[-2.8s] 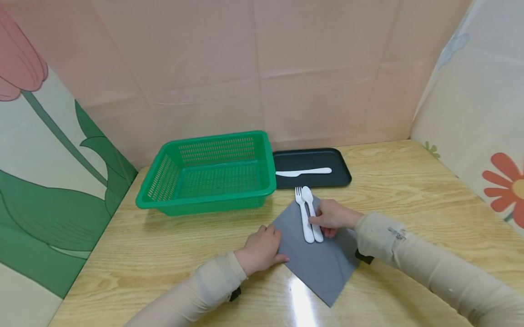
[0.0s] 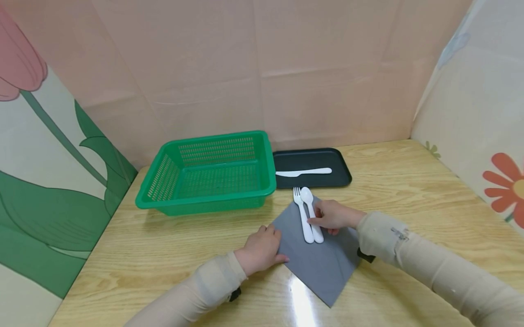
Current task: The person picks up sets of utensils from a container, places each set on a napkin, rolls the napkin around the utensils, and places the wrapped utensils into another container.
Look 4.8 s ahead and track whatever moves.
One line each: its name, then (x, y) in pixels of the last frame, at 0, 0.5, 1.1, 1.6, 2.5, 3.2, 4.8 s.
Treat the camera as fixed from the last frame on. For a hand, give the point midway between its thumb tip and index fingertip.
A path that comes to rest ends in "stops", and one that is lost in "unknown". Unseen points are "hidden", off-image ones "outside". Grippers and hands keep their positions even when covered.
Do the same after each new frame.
right hand: (323, 222) (323, 221) (324, 220) (325, 215) (328, 205) (328, 196) (329, 178)

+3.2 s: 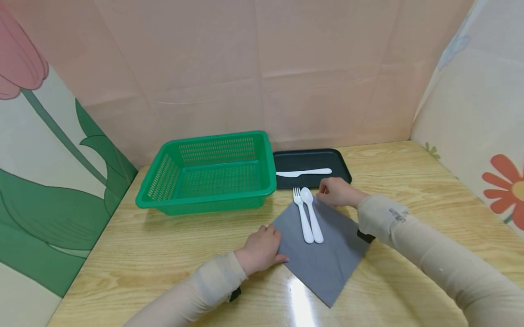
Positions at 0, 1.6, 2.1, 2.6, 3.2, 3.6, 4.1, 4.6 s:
right hand: (328, 197) (329, 178) (328, 174) (330, 172) stops

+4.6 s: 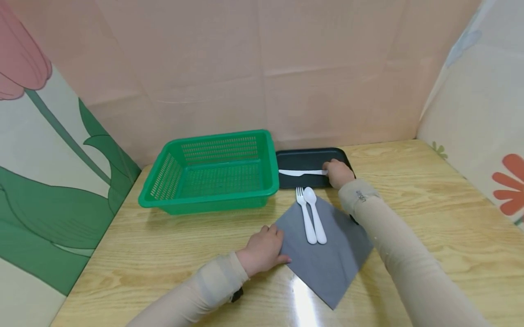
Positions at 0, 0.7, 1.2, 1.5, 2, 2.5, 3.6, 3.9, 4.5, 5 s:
white plastic knife: (307, 173) (307, 168) (309, 166) stops

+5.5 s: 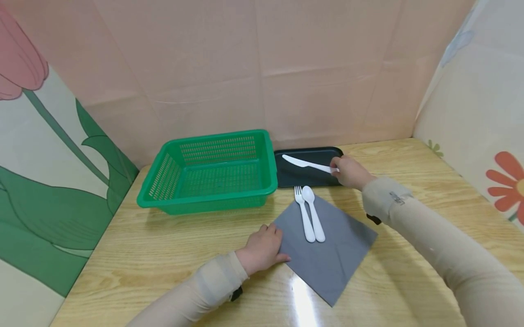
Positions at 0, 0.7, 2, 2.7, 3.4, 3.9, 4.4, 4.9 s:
white plastic knife: (310, 164) (312, 165) (313, 170) (316, 171) (321, 174) (322, 176) (323, 179) (326, 184)
right hand: (342, 171) (343, 173) (345, 182) (348, 185) (349, 192) (350, 197) (349, 201) (348, 204)

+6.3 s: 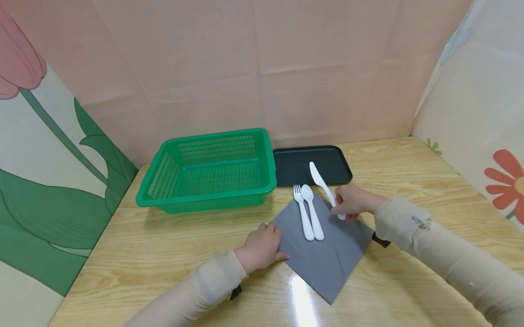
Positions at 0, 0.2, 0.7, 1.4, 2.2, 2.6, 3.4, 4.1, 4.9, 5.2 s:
white plastic knife: (326, 189) (326, 190) (325, 193) (324, 198) (325, 203) (325, 205) (326, 208) (327, 210) stops
right hand: (346, 210) (345, 211) (345, 214) (344, 217) (344, 222) (344, 224) (345, 228) (346, 230) stops

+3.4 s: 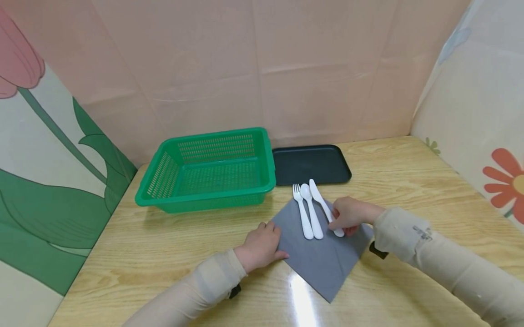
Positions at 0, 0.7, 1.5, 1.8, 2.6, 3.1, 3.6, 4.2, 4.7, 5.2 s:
right hand: (344, 226) (345, 229) (347, 231) (347, 232) (341, 232) (338, 229) (336, 228) (336, 228) (336, 226) (344, 238)

